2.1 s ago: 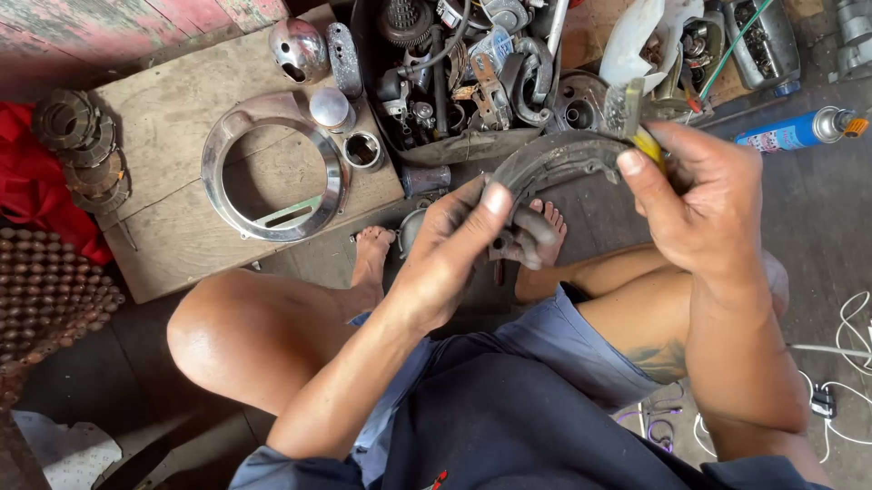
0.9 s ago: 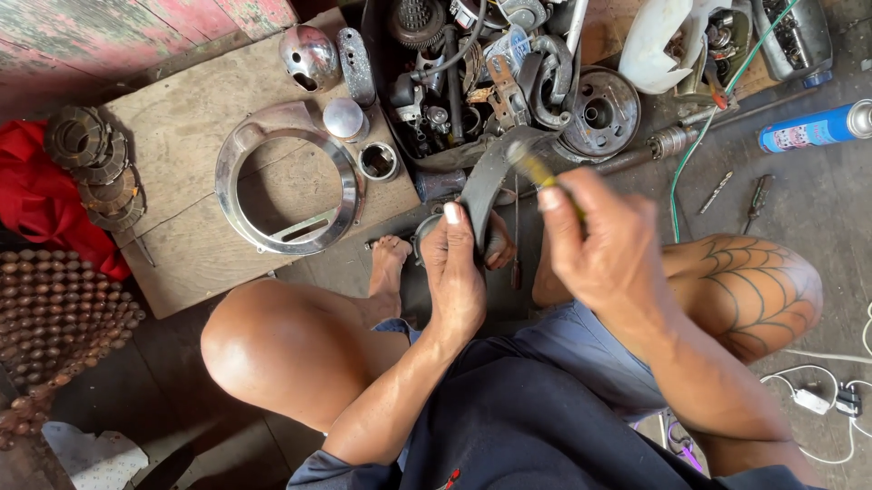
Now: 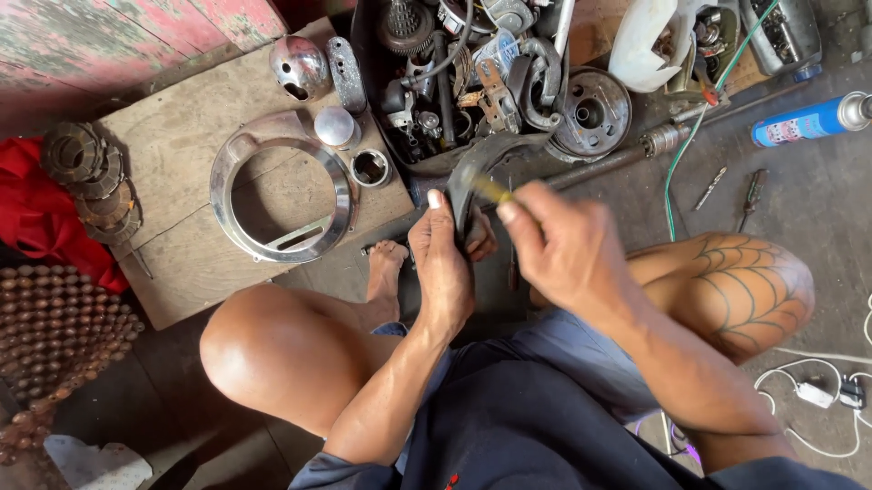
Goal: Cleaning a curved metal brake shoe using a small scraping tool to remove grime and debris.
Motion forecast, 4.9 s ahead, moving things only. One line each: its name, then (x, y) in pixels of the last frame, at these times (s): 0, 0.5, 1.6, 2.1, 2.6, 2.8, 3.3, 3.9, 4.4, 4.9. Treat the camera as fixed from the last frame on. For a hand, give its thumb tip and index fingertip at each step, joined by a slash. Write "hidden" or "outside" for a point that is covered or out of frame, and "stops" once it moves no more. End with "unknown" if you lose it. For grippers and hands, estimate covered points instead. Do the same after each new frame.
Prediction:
curved metal brake shoe: (474, 165) (479, 159) (465, 175) (466, 158) (466, 156) (464, 154) (463, 151) (457, 154) (461, 138) (450, 155)
yellow-handled wire brush: (499, 195) (499, 197) (481, 162) (463, 177) (468, 177) (452, 208) (449, 197) (484, 158) (451, 193) (486, 148)
left hand: (435, 191)/(473, 234) (436, 189)/(473, 235) (366, 168)/(455, 190) (362, 170)/(456, 185) (372, 175)/(444, 165) (373, 178)/(431, 172) (379, 168)/(426, 164) (374, 182)/(445, 181) (367, 190)/(429, 166) (365, 195)/(439, 181)
right hand: (508, 206)/(511, 219) (505, 210)/(512, 216) (492, 187)/(511, 192) (483, 187)/(494, 204) (483, 183)/(496, 206) (467, 223)/(484, 225) (465, 223)/(482, 223) (491, 179)/(504, 188) (462, 211)/(478, 211) (499, 167)/(507, 186)

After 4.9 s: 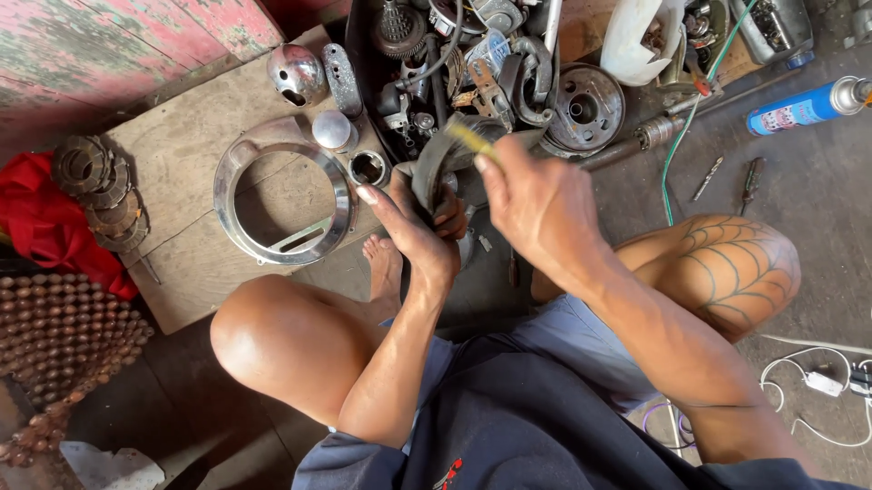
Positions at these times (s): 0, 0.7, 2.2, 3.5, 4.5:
curved metal brake shoe: (441, 150) (464, 145) (458, 138) (459, 147) (511, 130)
yellow-handled wire brush: (476, 142) (452, 210) (450, 212) (453, 210) (590, 109)
left hand: (360, 190)/(432, 176) (382, 167)/(419, 150) (367, 168)/(413, 143) (368, 193)/(430, 172) (441, 122)/(511, 147)
right hand: (489, 160)/(497, 178) (462, 222)/(478, 224) (463, 222)/(471, 227) (460, 226)/(474, 224) (550, 124)/(559, 97)

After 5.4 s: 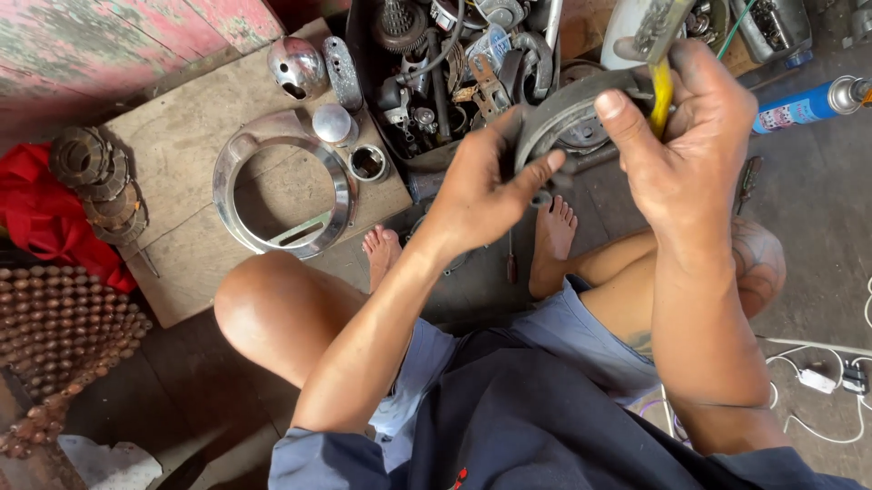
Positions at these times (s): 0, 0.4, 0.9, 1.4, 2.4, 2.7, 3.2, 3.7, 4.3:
curved metal brake shoe: (565, 109) (564, 135) (572, 138) (584, 138) (571, 154) (574, 150) (572, 166) (571, 148) (621, 147)
yellow-handled wire brush: (659, 76) (644, 108) (665, 118) (683, 116) (674, 132) (675, 131) (669, 149) (660, 131) (730, 146)
small round metal cover plate: (433, 234) (433, 234) (426, 241) (421, 243) (417, 259) stops
left hand: (563, 158)/(563, 139) (563, 193)/(554, 174) (483, 221)/(460, 202) (457, 216)/(445, 211) (421, 228)/(407, 227) (414, 240)/(406, 231) (414, 243)/(403, 229) (474, 193)/(458, 191) (529, 168)/(517, 175)
right hand: (603, 88)/(619, 70) (591, 117)/(603, 98) (608, 120)/(668, 160) (626, 125)/(645, 121) (613, 143)/(631, 126) (617, 142)/(637, 126) (606, 163)/(619, 138) (602, 138)/(612, 114) (659, 161)/(677, 121)

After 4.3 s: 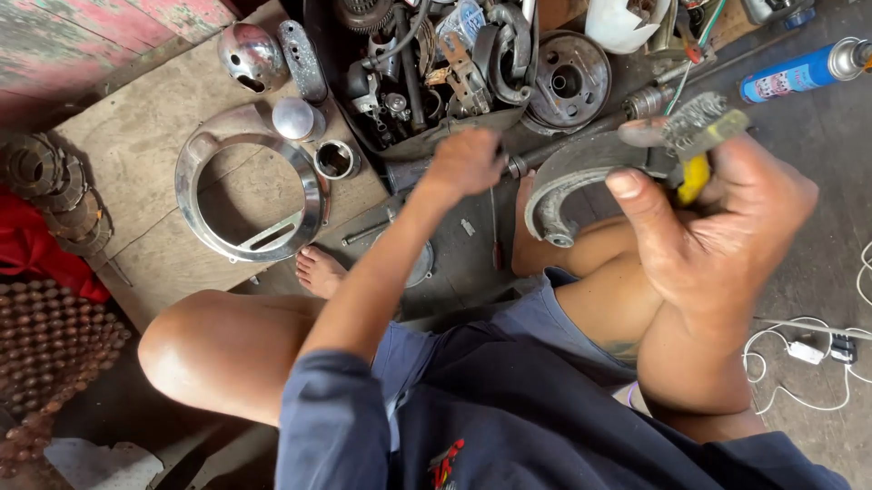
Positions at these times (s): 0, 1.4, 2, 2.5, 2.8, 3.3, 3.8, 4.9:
curved metal brake shoe: (579, 161) (522, 172) (429, 164) (412, 169) (417, 172) (424, 170) (429, 180) (437, 180)
yellow-handled wire brush: (698, 161) (638, 140) (544, 156) (464, 197) (497, 162) (494, 159) (495, 167) (468, 228)
left hand: (504, 159)/(491, 167) (527, 245)/(529, 203) (426, 213)/(437, 161) (417, 218)/(394, 155) (427, 217)/(396, 157) (445, 215)/(411, 149) (445, 225)/(435, 170) (458, 228)/(456, 187)
right hand: (618, 180)/(641, 128) (566, 164)/(575, 129) (554, 179)/(554, 170) (476, 212)/(468, 207) (501, 170)/(497, 168) (499, 174)/(493, 169) (503, 183)/(492, 184) (476, 240)/(478, 245)

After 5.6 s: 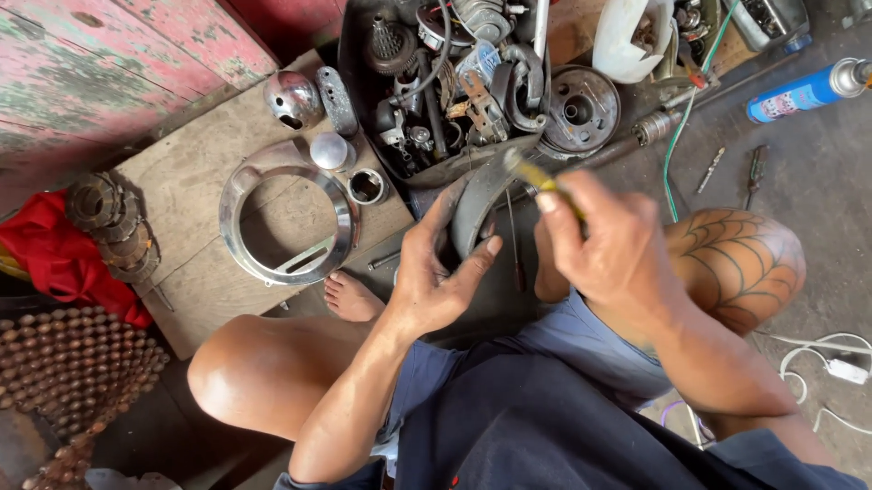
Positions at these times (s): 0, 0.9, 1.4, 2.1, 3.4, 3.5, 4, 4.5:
curved metal brake shoe: (482, 188) (512, 203) (496, 189) (422, 165) (369, 179) (343, 193) (328, 218) (290, 220)
yellow-handled wire brush: (545, 184) (588, 186) (573, 181) (540, 240) (469, 244) (454, 256) (444, 262) (505, 239)
left hand: (496, 229)/(494, 190) (524, 247)/(507, 181) (516, 236)/(500, 175) (407, 189)/(456, 190) (374, 220)/(390, 187) (367, 224)/(378, 190) (329, 242)/(333, 218) (265, 251)/(321, 227)
right hand: (548, 200)/(547, 202) (585, 196)/(590, 216) (573, 190)/(575, 208) (549, 257)/(541, 231) (489, 266)/(488, 257) (474, 272)/(475, 275) (475, 283)/(474, 286) (492, 260)/(497, 232)

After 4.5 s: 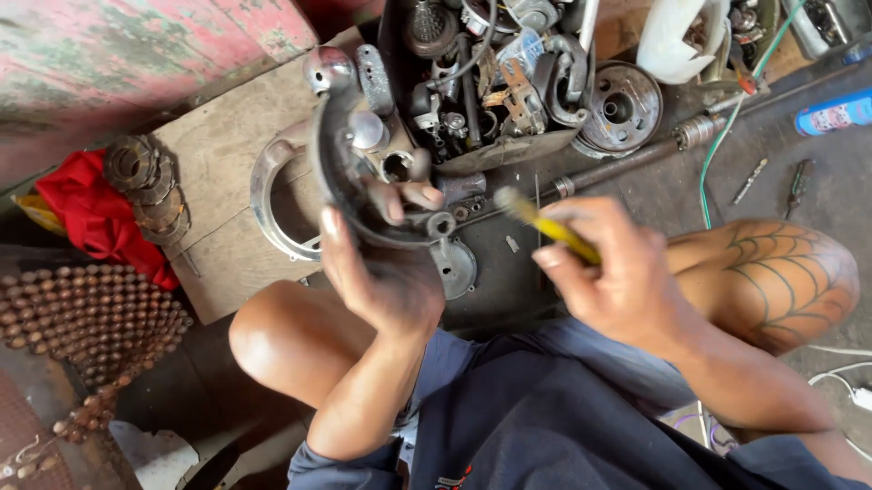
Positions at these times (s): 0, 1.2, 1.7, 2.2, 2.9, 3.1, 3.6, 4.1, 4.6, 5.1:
curved metal brake shoe: (343, 191) (424, 238) (517, 257) (551, 269) (509, 208) (470, 193) (438, 159) (432, 166) (414, 166) (401, 144)
yellow-handled wire brush: (550, 229) (570, 213) (630, 217) (626, 218) (634, 195) (612, 204) (531, 243) (485, 200) (486, 219) (472, 202)
left hand: (316, 219)/(372, 199) (347, 231)/(443, 244) (398, 284)/(481, 198) (547, 301)/(538, 236) (497, 194)/(520, 187) (451, 207)/(480, 160) (400, 178)/(439, 119) (441, 178)/(451, 135) (433, 160)/(425, 131) (410, 146)/(417, 116)
right hand: (535, 250)/(543, 221) (520, 243)/(529, 209) (601, 244)/(587, 209) (604, 236)/(585, 220) (615, 231)/(635, 166) (611, 233)/(597, 206) (561, 279)/(540, 234) (518, 247)/(503, 216) (538, 276)/(507, 228) (521, 266)/(492, 209)

